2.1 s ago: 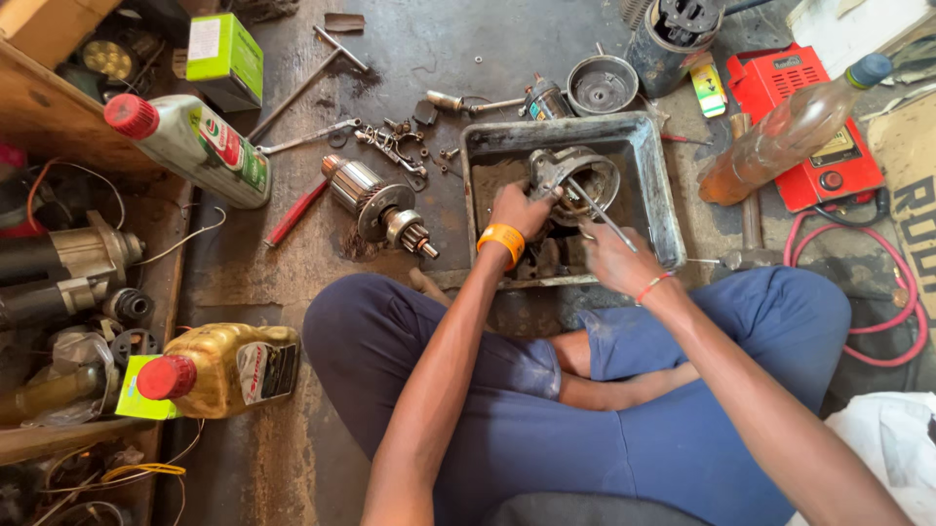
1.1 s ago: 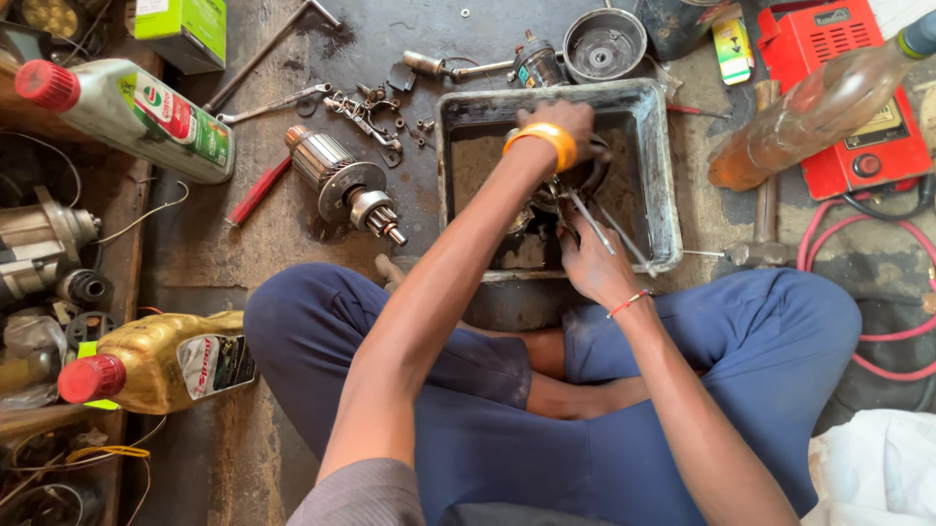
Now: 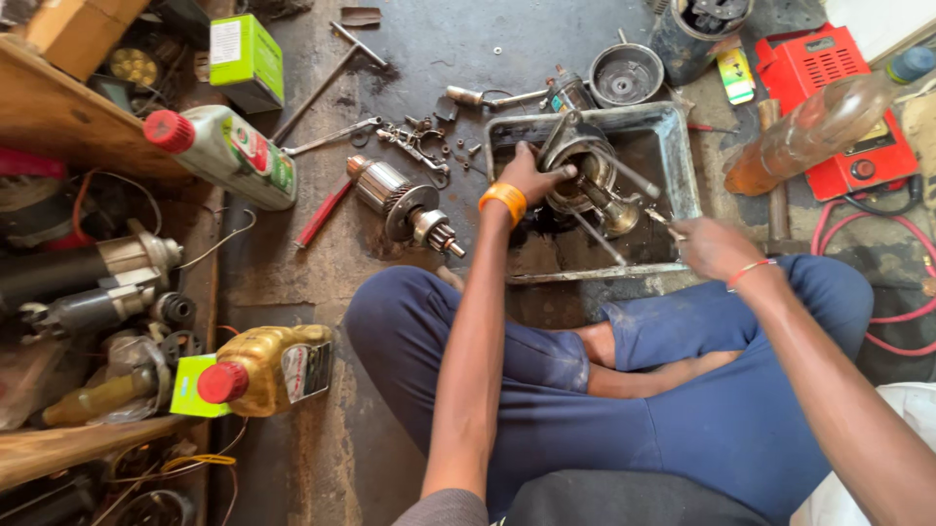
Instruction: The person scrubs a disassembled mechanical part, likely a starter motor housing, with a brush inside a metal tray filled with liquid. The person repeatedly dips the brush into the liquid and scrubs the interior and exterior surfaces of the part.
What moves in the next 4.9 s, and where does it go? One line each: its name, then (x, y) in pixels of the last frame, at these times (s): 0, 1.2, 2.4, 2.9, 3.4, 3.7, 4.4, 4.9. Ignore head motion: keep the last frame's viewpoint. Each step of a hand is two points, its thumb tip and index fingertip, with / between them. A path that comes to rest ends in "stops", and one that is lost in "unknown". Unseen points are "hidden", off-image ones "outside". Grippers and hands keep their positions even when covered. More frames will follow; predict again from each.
metal starter motor housing with long bolts: (584, 172) (572, 167) (572, 175) (573, 175) (604, 176) (610, 162) (595, 156) (601, 153)
small toothbrush-style cleaning brush: (660, 221) (591, 200) (583, 223) (587, 220) (587, 222) (587, 223) (606, 246) (620, 203)
left hand: (574, 170)/(529, 146) (543, 187)/(521, 162) (539, 187)/(529, 174) (534, 197)/(530, 186) (574, 193)/(556, 139) (590, 177)/(555, 136) (573, 183)/(541, 159) (571, 198)/(547, 167)
right hand: (689, 247)/(674, 226) (596, 207)/(583, 201) (591, 229)/(579, 211) (611, 227)/(588, 210) (602, 235)/(596, 232) (599, 224)/(594, 222) (633, 257)/(620, 247) (647, 237)/(636, 219)

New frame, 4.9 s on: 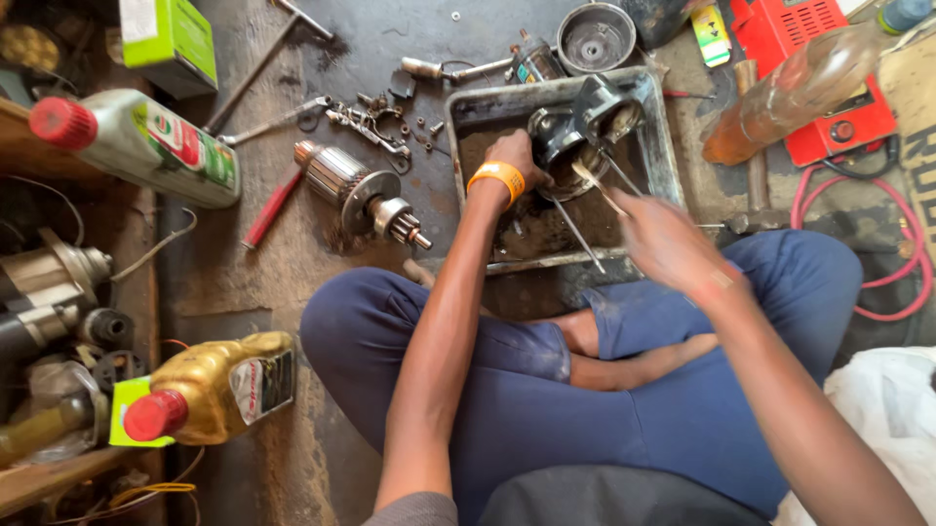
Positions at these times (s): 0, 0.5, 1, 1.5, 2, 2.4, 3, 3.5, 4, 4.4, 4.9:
metal starter motor housing with long bolts: (579, 134) (589, 131) (589, 130) (595, 134) (593, 135) (591, 127) (583, 116) (521, 167) (541, 153) (552, 142) (562, 144)
small toothbrush-style cleaning brush: (603, 191) (577, 188) (576, 193) (580, 200) (586, 197) (593, 220) (598, 218) (616, 202) (613, 191) (600, 186) (585, 179)
left hand: (551, 186)/(523, 153) (554, 184)/(535, 151) (552, 181)/(534, 149) (555, 180)/(537, 152) (552, 179)/(533, 144) (576, 160)/(524, 92) (590, 81)/(562, 61) (506, 200)/(479, 147) (520, 181)/(495, 146) (531, 172)/(505, 138) (524, 171)/(510, 135)
right hand: (633, 227)/(620, 207) (582, 189)/(571, 182) (592, 193)/(584, 172) (592, 218)/(578, 209) (597, 227)/(586, 200) (605, 242)/(592, 220) (617, 252)/(604, 239) (631, 216)/(625, 205) (629, 203)/(623, 188) (615, 181)/(603, 164) (591, 188)/(577, 175)

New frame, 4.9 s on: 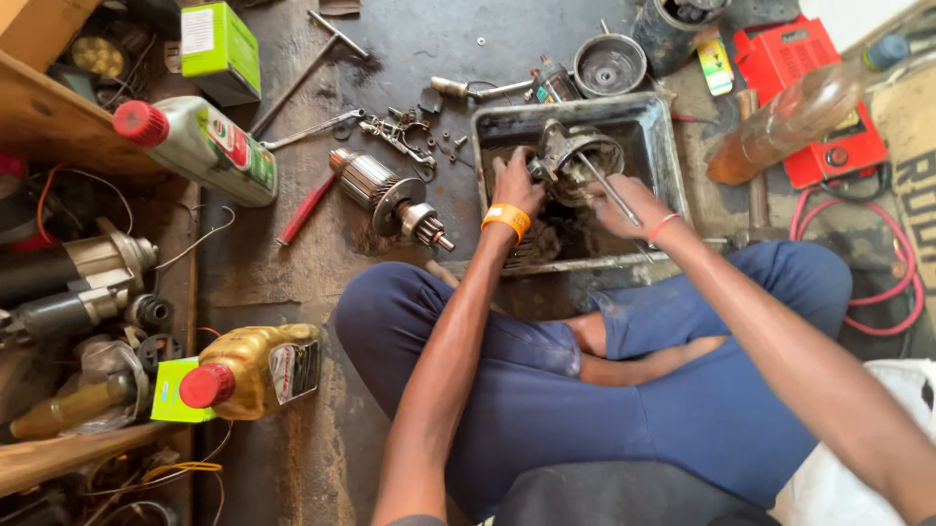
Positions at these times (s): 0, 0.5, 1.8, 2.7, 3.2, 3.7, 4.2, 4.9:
metal starter motor housing with long bolts: (578, 162) (561, 167) (568, 186) (590, 171) (597, 167) (597, 171) (590, 170) (560, 159)
small toothbrush-style cleaning brush: (598, 195) (585, 189) hidden hidden hidden (585, 213) (592, 214) (651, 254)
left hand: (541, 185)/(530, 152) (538, 163)/(534, 137) (529, 192)/(512, 167) (553, 209)/(545, 173) (552, 215)/(554, 177) (551, 206)/(553, 181) (549, 202)/(548, 167) (542, 145)/(525, 124)
right hand: (604, 202)/(591, 190) (599, 195)/(585, 188) (608, 208)/(598, 200) (601, 240)/(580, 212) (610, 238)/(591, 209) (610, 234)/(596, 213) (600, 221)/(595, 207) (679, 281)/(656, 257)

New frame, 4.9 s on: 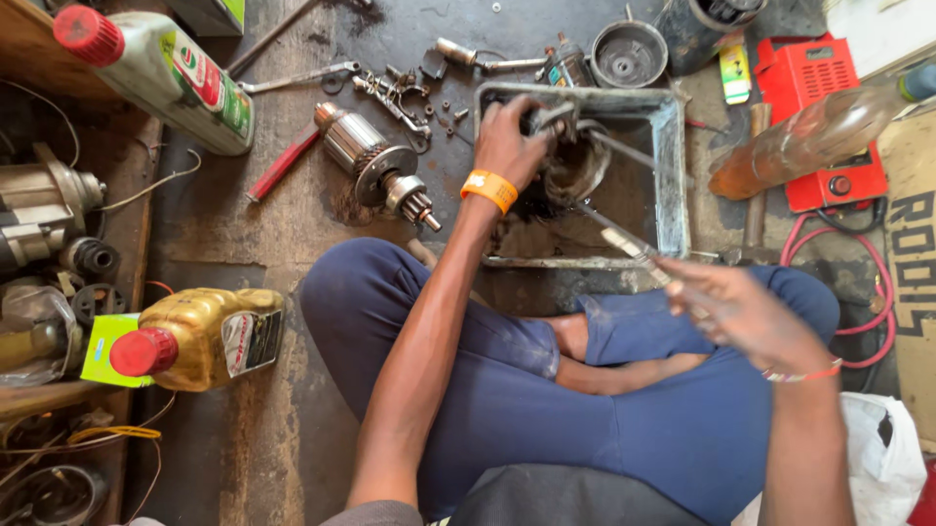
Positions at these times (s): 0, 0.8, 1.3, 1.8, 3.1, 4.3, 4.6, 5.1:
metal starter motor housing with long bolts: (567, 150) (560, 147) (554, 147) (548, 144) (560, 158) (565, 164) (592, 135) (616, 134)
small toothbrush-style cleaning brush: (646, 263) (642, 193) (582, 155) hidden (576, 193) (594, 195) (609, 203) (614, 209)
left hand: (551, 133)/(537, 107) (565, 118)/(517, 88) (556, 118)/(521, 94) (549, 135)/(526, 105) (536, 145)/(527, 106) (554, 147)/(531, 94) (578, 167)/(562, 98) (585, 178)/(570, 103)
right hand: (671, 295)/(651, 267) (655, 210)/(654, 191) (600, 178)/(586, 164) (577, 180)/(573, 181) (572, 195)/(562, 184) (617, 203)/(609, 193) (629, 207)/(612, 191) (623, 226)/(610, 199)

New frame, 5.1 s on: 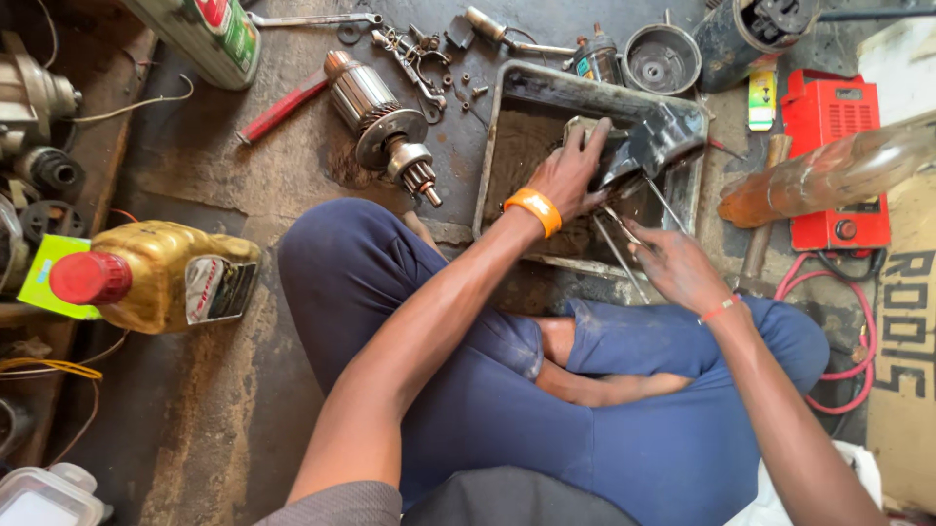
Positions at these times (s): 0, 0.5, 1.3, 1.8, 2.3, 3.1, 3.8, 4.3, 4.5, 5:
metal starter motor housing with long bolts: (643, 155) (612, 179) (612, 205) (612, 207) (631, 165) (625, 179) (625, 148) (624, 153) stops
small toothbrush-style cleaning brush: (626, 229) hidden hidden hidden (605, 217) (628, 234) (644, 249) (648, 220) (630, 224) (609, 222)
left hand: (602, 193)/(606, 115) (605, 162)/(602, 147) (616, 174)/(618, 157) (615, 175)/(620, 156) (599, 150)/(603, 140) (603, 153)/(602, 135) (592, 136)/(591, 117) (590, 138)/(589, 118) (592, 136)/(590, 118) (597, 139)/(596, 122)
right hand: (632, 249)/(624, 219) (641, 216)/(624, 201) (651, 217)/(658, 216) (639, 219)/(639, 211) (625, 226)/(618, 219) (643, 262)/(635, 226) (661, 262)/(658, 250) (652, 256)/(646, 239) (640, 255)/(631, 226) (631, 253)/(618, 222)

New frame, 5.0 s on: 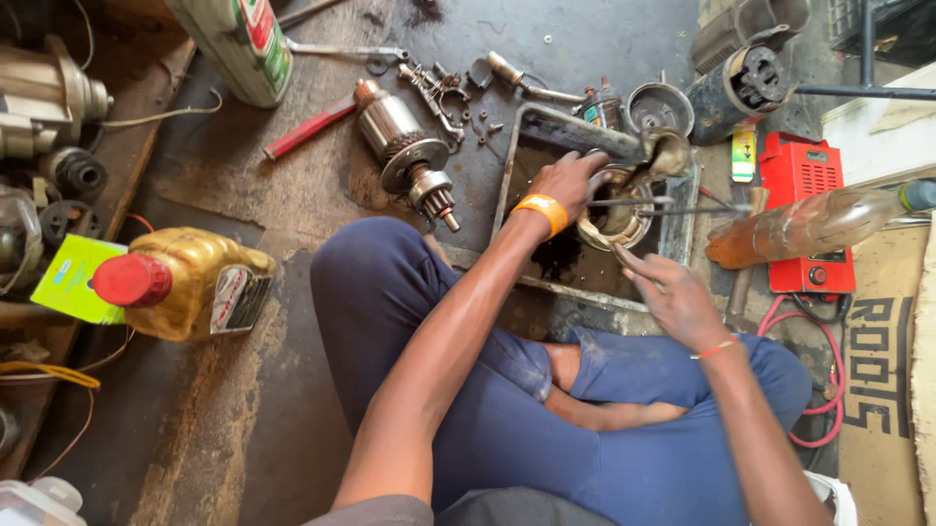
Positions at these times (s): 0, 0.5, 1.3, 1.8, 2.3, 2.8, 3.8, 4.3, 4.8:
metal starter motor housing with long bolts: (626, 194) (627, 174) (619, 183) (627, 192) (629, 193) (615, 186) (613, 178) (615, 188) (611, 180)
small toothbrush-style cleaning brush: (616, 253) (611, 238) (603, 247) (608, 254) (641, 296) (665, 298) (651, 275) (631, 235) (610, 222)
left hand: (604, 174)/(602, 159) (593, 165)/(594, 151) (590, 169)/(589, 152) (603, 173)/(606, 157) (598, 186)/(606, 178) (555, 215)/(572, 142) (601, 176)/(565, 141) (594, 161)/(564, 151) (583, 145)/(553, 150)
right hand: (636, 284)/(624, 254) (625, 272)/(622, 247) (610, 270)/(613, 245) (622, 291)/(621, 265) (647, 325)/(639, 319) (680, 335)/(676, 305) (675, 294)/(666, 277) (645, 265)/(639, 240) (629, 251)/(626, 223)

